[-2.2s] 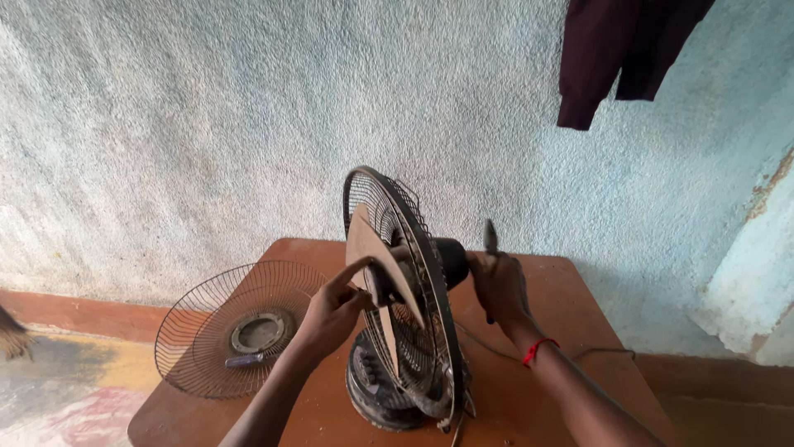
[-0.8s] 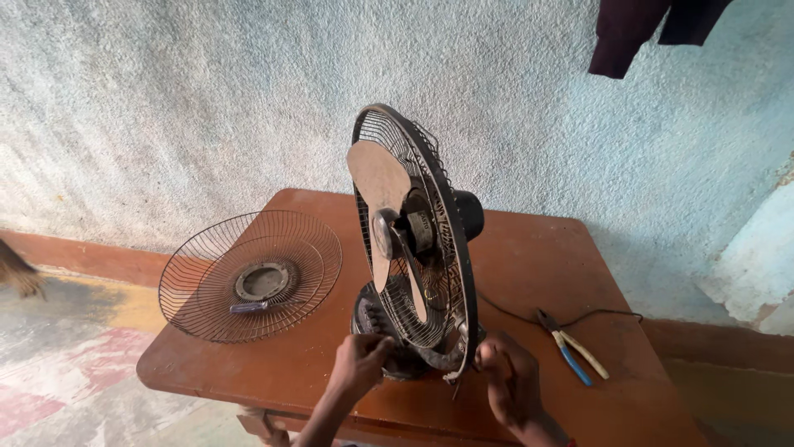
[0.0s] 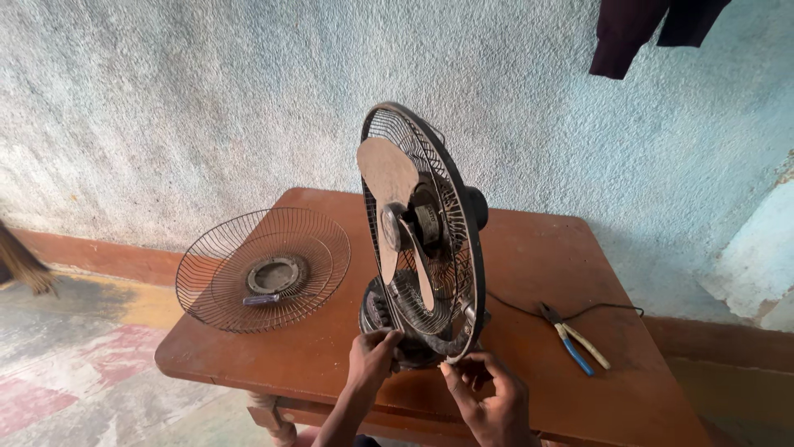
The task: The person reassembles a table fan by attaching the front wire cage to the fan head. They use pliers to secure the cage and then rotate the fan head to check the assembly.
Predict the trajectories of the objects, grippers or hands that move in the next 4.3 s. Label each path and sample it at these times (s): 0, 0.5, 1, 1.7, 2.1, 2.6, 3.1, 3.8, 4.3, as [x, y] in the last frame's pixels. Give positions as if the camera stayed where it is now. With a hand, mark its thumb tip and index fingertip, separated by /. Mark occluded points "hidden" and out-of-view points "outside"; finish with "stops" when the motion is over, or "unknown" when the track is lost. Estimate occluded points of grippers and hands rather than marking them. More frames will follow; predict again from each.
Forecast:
small purple-handled screwdriver: [264, 299] [264, 299] hidden hidden [274, 270] [288, 328] [349, 382] [507, 361] [528, 345]
left hand: [399, 330]/[405, 340] [349, 312]/[357, 333] [267, 286]/[265, 306] [273, 301]/[277, 299] [267, 280]/[265, 274] [289, 327]/[293, 317] [338, 363]/[345, 356] [265, 308]/[269, 319] [257, 316]/[261, 317]
right hand: [448, 366]/[458, 367] [419, 401]/[445, 421] [377, 385]/[384, 380] [365, 372]/[374, 371] [363, 374]/[371, 370] [368, 373]/[373, 358] [363, 378]/[365, 373] [523, 362]/[527, 358] [536, 364]/[545, 357]

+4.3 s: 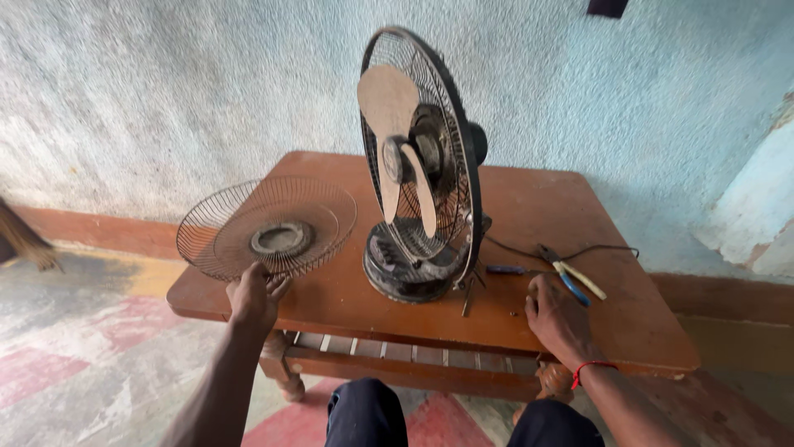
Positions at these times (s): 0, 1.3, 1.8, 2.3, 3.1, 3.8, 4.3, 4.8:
front wire fan cage: [274, 232] [298, 215] [339, 157] [381, 179] [389, 176] [392, 170] stops
left hand: [264, 265]/[267, 267] [295, 227]/[243, 223] [365, 226]/[318, 203] [366, 237]/[400, 259] [414, 255]/[383, 225] [423, 260]/[381, 224] [424, 258]/[383, 223] [429, 260]/[390, 225]
right hand: [528, 298]/[536, 292] [376, 241]/[384, 243] [404, 213]/[393, 210] [439, 195]/[422, 198] [447, 203]/[446, 199] [453, 209]/[465, 182] [464, 209]/[472, 188] [464, 206]/[471, 183]

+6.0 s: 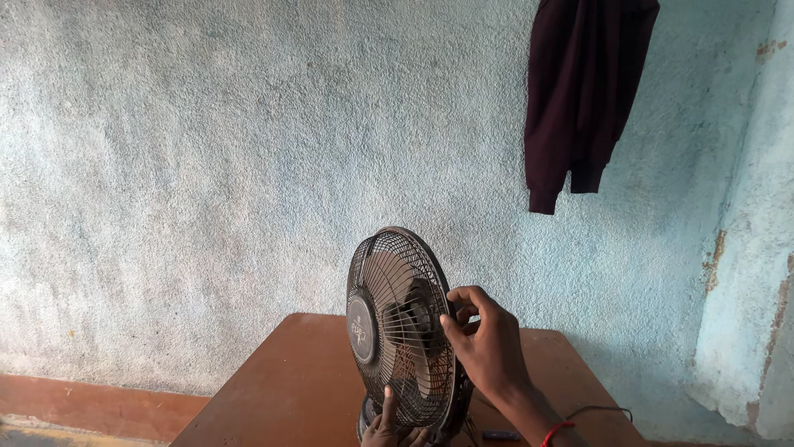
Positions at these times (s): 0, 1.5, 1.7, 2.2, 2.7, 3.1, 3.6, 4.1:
left hand: [386, 387]/[395, 410] [414, 418]/[398, 382] [406, 411]/[396, 388] [394, 396]/[391, 395] [381, 381]/[393, 401] [380, 382]/[398, 401] stops
right hand: [443, 320]/[452, 301] [436, 292]/[441, 276] [436, 296]/[441, 279] [432, 300]/[440, 284] [432, 324]/[435, 292] [432, 323]/[442, 298] [432, 326]/[439, 316] [430, 332]/[439, 316]

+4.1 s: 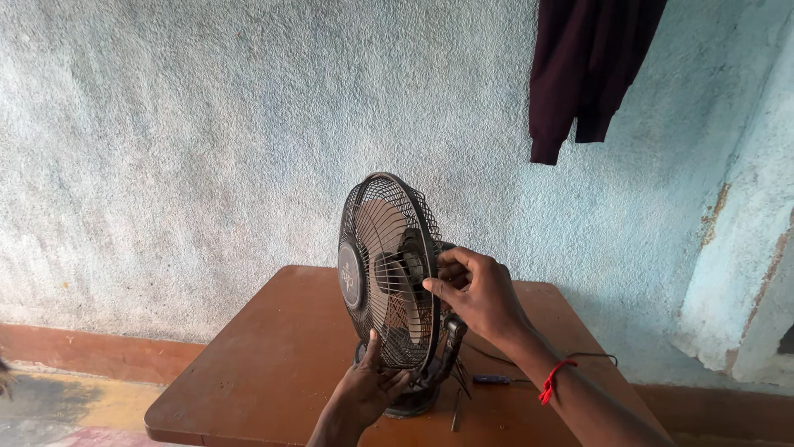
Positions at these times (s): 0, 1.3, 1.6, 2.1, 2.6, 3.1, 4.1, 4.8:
left hand: [371, 335]/[390, 352] [369, 328]/[376, 346] [369, 328]/[373, 343] [372, 323]/[383, 339] [374, 325]/[370, 330] [367, 322]/[364, 345] [369, 325]/[372, 343] [367, 328]/[375, 347]
right hand: [427, 286]/[437, 269] [428, 290]/[436, 265] [426, 285]/[437, 259] [426, 288]/[439, 251] [429, 291]/[438, 263] [426, 286]/[437, 258] stops

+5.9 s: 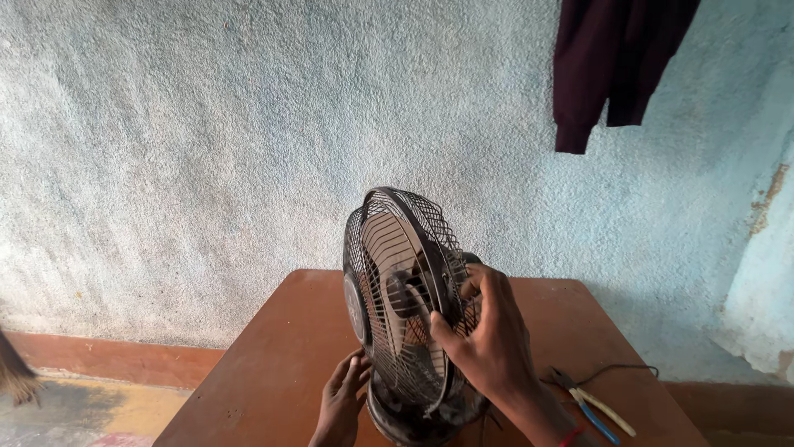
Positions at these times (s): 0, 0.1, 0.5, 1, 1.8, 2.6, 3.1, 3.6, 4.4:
black table fan: [416, 305] [415, 304] [427, 291] [456, 295] [390, 328] [384, 346] stops
front wire fan cage: [376, 305] [376, 305] [385, 297] [416, 287] [381, 285] [378, 299] [380, 303] [380, 300] [386, 299]
left hand: [353, 358]/[362, 353] [357, 354]/[360, 349] [355, 346]/[376, 330] [362, 309]/[383, 313] [327, 277]/[313, 298] [327, 292]/[298, 328] [331, 293]/[313, 306] [328, 290]/[302, 300] [305, 310]/[304, 293]
right hand: [436, 318]/[464, 282] [435, 317]/[464, 286] [472, 301]/[493, 294] [525, 290]/[537, 282] [478, 325]/[484, 330] [466, 342]/[479, 352] [469, 342]/[505, 340] [466, 316]/[471, 299] [473, 316]/[478, 294]

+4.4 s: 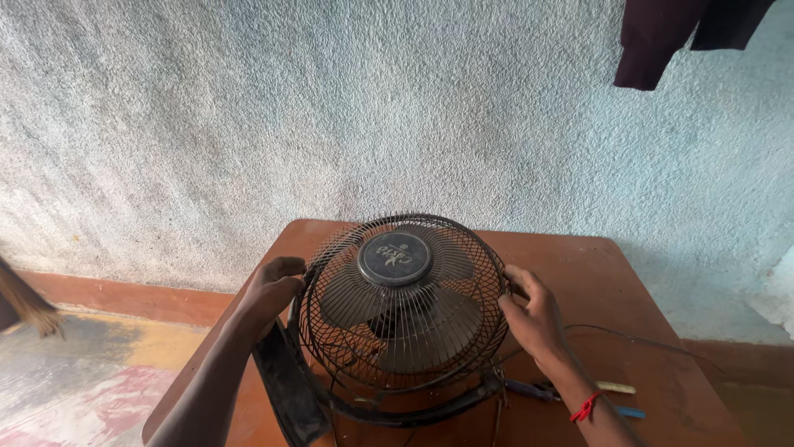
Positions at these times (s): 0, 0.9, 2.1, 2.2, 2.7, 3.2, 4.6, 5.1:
left hand: [302, 283]/[301, 260] [313, 261]/[310, 285] [318, 265]/[308, 273] [318, 266]/[308, 273] [318, 266]/[307, 275] [311, 268]/[304, 270] [304, 278]/[309, 265] [306, 278]/[310, 272]
right hand: [503, 296]/[509, 267] [519, 283]/[509, 271] [511, 284]/[504, 264] [509, 285]/[502, 260] [499, 276]/[488, 259] [507, 283]/[491, 266] stops

